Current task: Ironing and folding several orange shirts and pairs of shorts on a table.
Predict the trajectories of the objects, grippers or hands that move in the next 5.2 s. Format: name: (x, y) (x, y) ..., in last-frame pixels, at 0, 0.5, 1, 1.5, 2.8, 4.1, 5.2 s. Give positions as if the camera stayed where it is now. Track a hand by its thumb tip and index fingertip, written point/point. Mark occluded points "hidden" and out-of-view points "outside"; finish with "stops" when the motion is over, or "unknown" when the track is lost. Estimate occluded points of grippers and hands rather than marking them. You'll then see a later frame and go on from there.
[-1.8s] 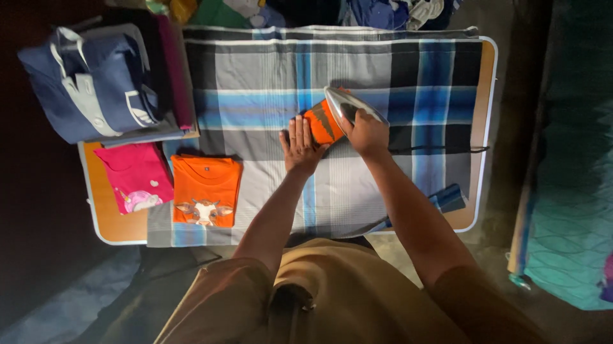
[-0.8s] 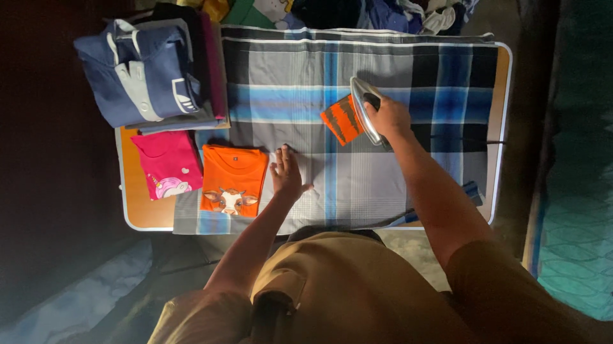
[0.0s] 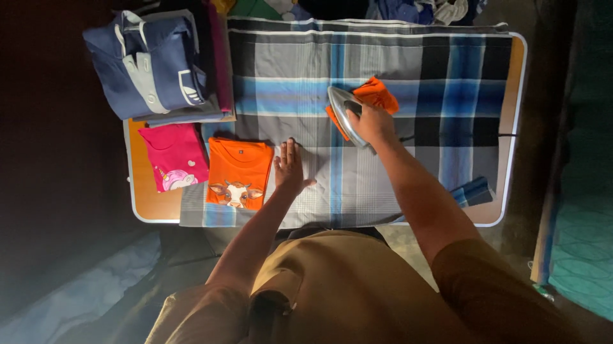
silver and black clothes iron: (349, 116) (344, 119) (350, 127) (382, 98) (452, 139) (348, 120) (327, 119)
orange shorts with dark stripes: (366, 102) (366, 102) (366, 102) (359, 111) (342, 70) (332, 122) (332, 122)
left hand: (313, 183)/(294, 143) (312, 184)/(292, 143) (312, 181)/(293, 143) (344, 122)/(323, 120) (346, 86)/(342, 84) (312, 114)/(303, 112) (299, 188)/(286, 179)
right hand: (346, 112)/(354, 101) (341, 116)/(351, 106) (346, 126)/(355, 120) (374, 101)/(390, 102) (464, 126)/(462, 142) (346, 118)/(361, 122) (325, 120)/(340, 118)

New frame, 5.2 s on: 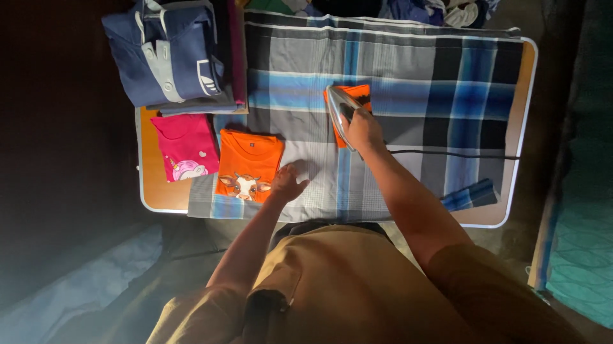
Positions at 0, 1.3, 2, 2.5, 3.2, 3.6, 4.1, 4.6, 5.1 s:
silver and black clothes iron: (345, 115) (361, 117) (382, 95) (453, 97) (447, 138) stops
orange shorts with dark stripes: (352, 110) (352, 110) (352, 110) (352, 110) (354, 114) (369, 115) (341, 138) (249, 172) (256, 174)
left hand: (308, 182)/(296, 172) (310, 182)/(301, 161) (342, 171)/(343, 145) (349, 159)/(352, 147) (361, 143)/(360, 139) (371, 139)/(371, 133) (295, 183)/(284, 174) (224, 164)/(255, 158) (253, 185)/(246, 183)
right hand: (342, 115)/(357, 114) (356, 119)/(370, 115) (379, 95)/(392, 96) (443, 108)/(447, 110) (435, 148)/(436, 157) (413, 144)/(375, 148) (348, 138)/(346, 126) (269, 183)/(270, 176) (282, 168)/(296, 155)

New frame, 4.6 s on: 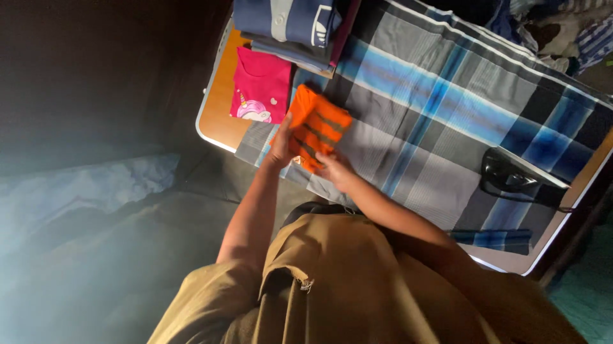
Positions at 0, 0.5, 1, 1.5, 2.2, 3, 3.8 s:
orange shorts with dark stripes: (319, 132) (315, 138) (303, 127) (309, 132) (317, 135) (316, 129) outside
orange shirt with cow print: (302, 113) (302, 113) (302, 113) (302, 113) (302, 113) (306, 119) outside
left hand: (288, 115)/(314, 122) (298, 148)/(289, 143) (314, 156)/(314, 151) (303, 158)/(290, 150) (301, 141)/(278, 135) (300, 134)/(290, 108) outside
right hand: (322, 151)/(322, 144) (330, 142)/(347, 134) (338, 105)/(310, 121) (317, 132)/(321, 122) (325, 143)/(336, 149) (323, 128)/(342, 121) outside

